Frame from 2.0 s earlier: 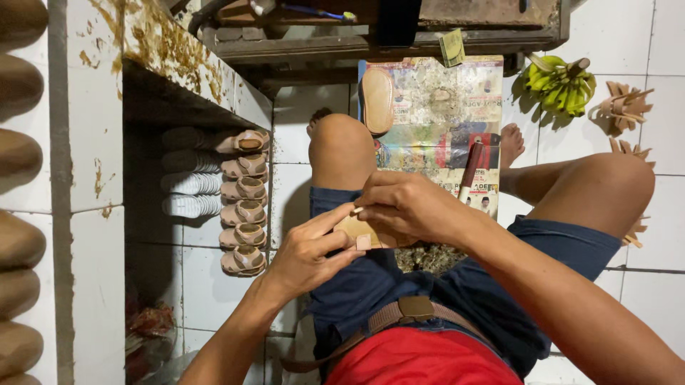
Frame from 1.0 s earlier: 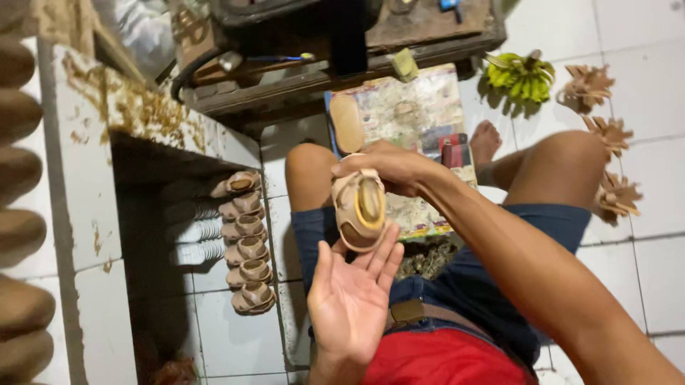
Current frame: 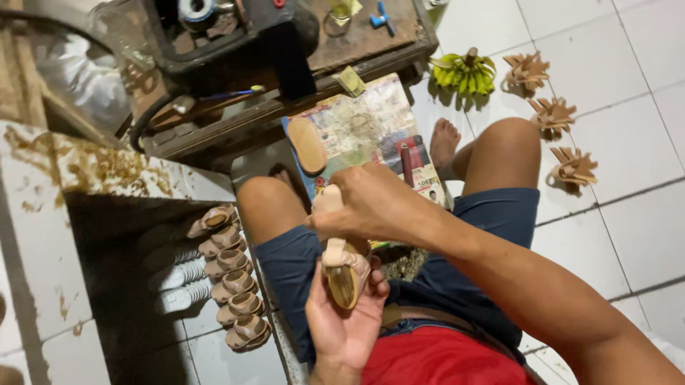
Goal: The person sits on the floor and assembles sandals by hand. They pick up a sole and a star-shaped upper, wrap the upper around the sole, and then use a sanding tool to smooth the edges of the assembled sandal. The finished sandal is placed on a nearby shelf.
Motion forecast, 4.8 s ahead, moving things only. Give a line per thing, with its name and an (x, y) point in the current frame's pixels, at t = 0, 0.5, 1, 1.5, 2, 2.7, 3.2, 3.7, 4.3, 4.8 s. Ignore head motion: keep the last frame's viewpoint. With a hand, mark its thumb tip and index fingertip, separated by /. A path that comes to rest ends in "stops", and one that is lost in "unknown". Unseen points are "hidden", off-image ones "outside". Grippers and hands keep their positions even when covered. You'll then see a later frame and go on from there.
beige strapped sandal on a last: (340, 248) (309, 234) (313, 240) (317, 248) (332, 253) (322, 195) (354, 237) (385, 280) (393, 290) (371, 253)
left hand: (320, 262)/(350, 250) (311, 262)/(291, 259) (317, 263)/(295, 263) (321, 264)/(308, 264) (325, 274)/(310, 250) (315, 227)/(304, 189) (343, 240)/(344, 214) (365, 272)/(370, 252) (381, 270)/(385, 274) (305, 254)/(298, 214)
right hand: (317, 221)/(349, 202) (314, 233)/(292, 206) (299, 229)/(295, 223) (327, 257)/(312, 242) (322, 248)/(313, 227) (344, 209)/(324, 199) (371, 224)/(354, 205) (388, 253)/(376, 242) (402, 267)/(385, 257) (406, 271)/(392, 246)

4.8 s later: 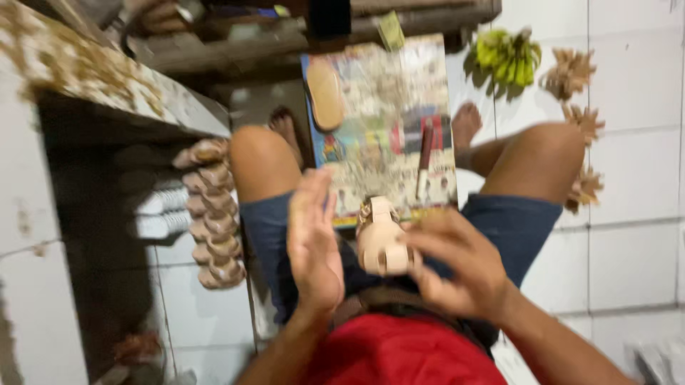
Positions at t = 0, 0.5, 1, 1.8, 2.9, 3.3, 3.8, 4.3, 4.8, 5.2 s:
beige strapped sandal on a last: (383, 237) (349, 191) (359, 213) (273, 222) (276, 172) (277, 171) (285, 172) (282, 175) stops
dark red sanding tube: (425, 160) (425, 160) (425, 160) (394, 154) (323, 178) (325, 187) (291, 164) (301, 177) (317, 173) (347, 169)
left hand: (319, 229)/(316, 179) (302, 151)/(342, 131) (336, 182)/(297, 138) (265, 225)/(265, 179) (265, 146)/(276, 132) (266, 147)/(283, 138) (268, 153)/(281, 133) (259, 147)/(275, 134) (262, 155)/(281, 146) (275, 163)/(270, 132)
right hand: (416, 263)/(409, 236) (393, 236)/(390, 219) (389, 230)/(382, 248) (390, 147)/(386, 143) (335, 181)/(318, 159) (341, 193)/(325, 172) (323, 178)/(311, 154) (324, 183)/(314, 163) (326, 182)/(313, 161) (351, 180)/(339, 157)

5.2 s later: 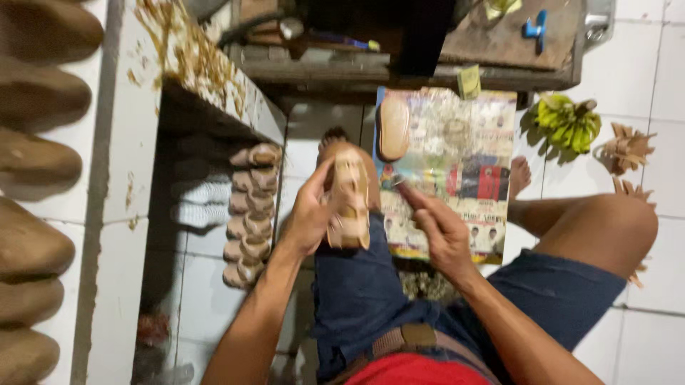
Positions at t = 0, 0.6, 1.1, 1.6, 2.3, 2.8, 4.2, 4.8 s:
beige strapped sandal on a last: (349, 199) (350, 209) (354, 210) (353, 211) (362, 183) (356, 185) (365, 201) (368, 192)
dark red sanding tube: (418, 205) (404, 199) (400, 199) (396, 202) (378, 198) (414, 187) (413, 202) (409, 206)
left hand: (353, 186)/(349, 155) (368, 210)/(371, 169) (377, 219)/(380, 172) (369, 212)/(376, 171) (372, 220)/(378, 158) (372, 213)/(374, 159) (374, 221)/(384, 167) (378, 221)/(385, 161)
right hand: (413, 214)/(406, 191) (406, 203)/(400, 179) (410, 204)/(405, 181) (402, 209)/(396, 186) (403, 206)/(398, 181) (409, 196)/(403, 176) (409, 211)/(404, 190) (413, 210)/(412, 188)

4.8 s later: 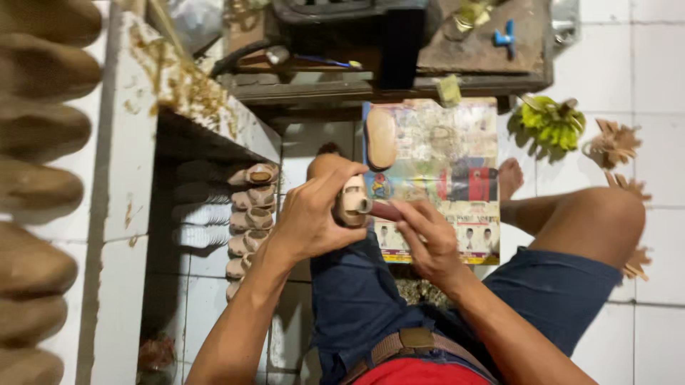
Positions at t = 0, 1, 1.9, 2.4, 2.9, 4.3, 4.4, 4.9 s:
beige strapped sandal on a last: (352, 201) (365, 225) (360, 225) (340, 211) (334, 204) (341, 208) (343, 211) (343, 216)
dark red sanding tube: (394, 213) (416, 183) (422, 245) (434, 217) (396, 216) (395, 217) (365, 224) (394, 212)
left hand: (365, 228)/(364, 170) (349, 203)/(372, 189) (346, 201)/(364, 194) (321, 197)/(328, 171) (326, 183)/(309, 160) (329, 188)/(319, 166) (333, 188)/(324, 167) (340, 195)/(326, 172)
right hand: (399, 217)/(395, 195) (423, 201)/(420, 179) (425, 249)/(419, 226) (439, 231)/(432, 209) (398, 228)/(387, 207) (398, 224)/(388, 200) (389, 229)/(377, 206) (396, 222)/(384, 203)

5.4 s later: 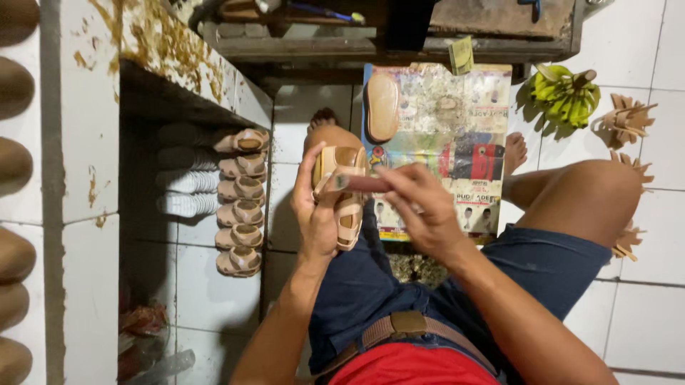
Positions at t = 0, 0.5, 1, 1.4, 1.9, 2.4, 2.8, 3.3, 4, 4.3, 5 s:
beige strapped sandal on a last: (342, 196) (337, 199) (358, 205) (386, 214) (340, 217) (262, 207) (234, 174) (239, 173) (237, 158) (234, 165) (235, 167)
dark red sanding tube: (372, 185) (393, 174) (450, 185) (480, 207) (403, 278) (434, 173) (441, 182) (448, 185) (446, 185) stops
left hand: (339, 176)/(323, 144) (330, 182)/(318, 151) (366, 194)/(350, 152) (290, 206)/(351, 163) (337, 236)/(313, 188) (250, 198)/(255, 191) (220, 151)/(197, 174) (244, 154)/(215, 177) (259, 159)/(222, 148) (266, 168)/(222, 163) (260, 137)/(220, 128)
right hand: (395, 197)/(388, 172) (397, 182)/(390, 159) (434, 197)/(424, 179) (421, 232)/(419, 204) (391, 251)/(399, 218) (435, 188)/(443, 161) (441, 197)/(449, 177) (447, 200)/(456, 182) stops

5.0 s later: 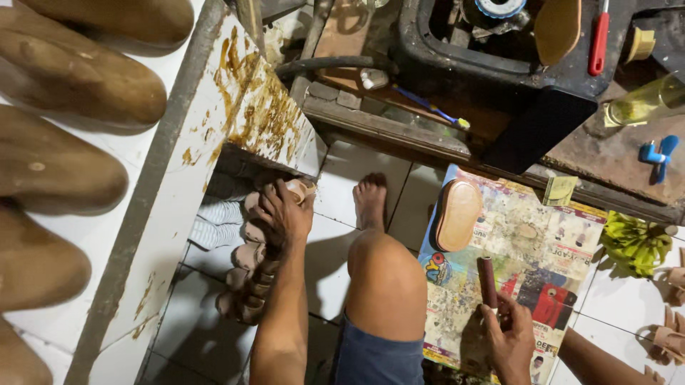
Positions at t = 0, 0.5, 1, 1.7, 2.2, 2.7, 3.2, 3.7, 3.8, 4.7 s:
beige strapped sandal on a last: (273, 206) (271, 210) (268, 192) stops
dark red sanding tube: (488, 292) (485, 285) (475, 262) (475, 259) (482, 278) (420, 252) (406, 281) (476, 267) (484, 275) (537, 269)
yellowish wooden shoe last: hidden hidden outside outside outside outside outside outside outside (447, 273)
orange-brown wooden shoe last: hidden hidden outside outside outside outside outside outside outside (465, 295)
left hand: (309, 187)/(273, 169) (289, 191)/(248, 198) (380, 301)/(357, 264) outside outside outside outside outside outside (461, 226)/(450, 204)
right hand: (485, 308)/(499, 295) (486, 301)/(497, 290) (471, 261)/(494, 245) (487, 247)/(494, 231) (494, 318)/(501, 299) (399, 232)/(399, 238) (374, 265)/(378, 267) (429, 300)/(428, 288) (443, 302)/(465, 275) (487, 288)/(488, 267)

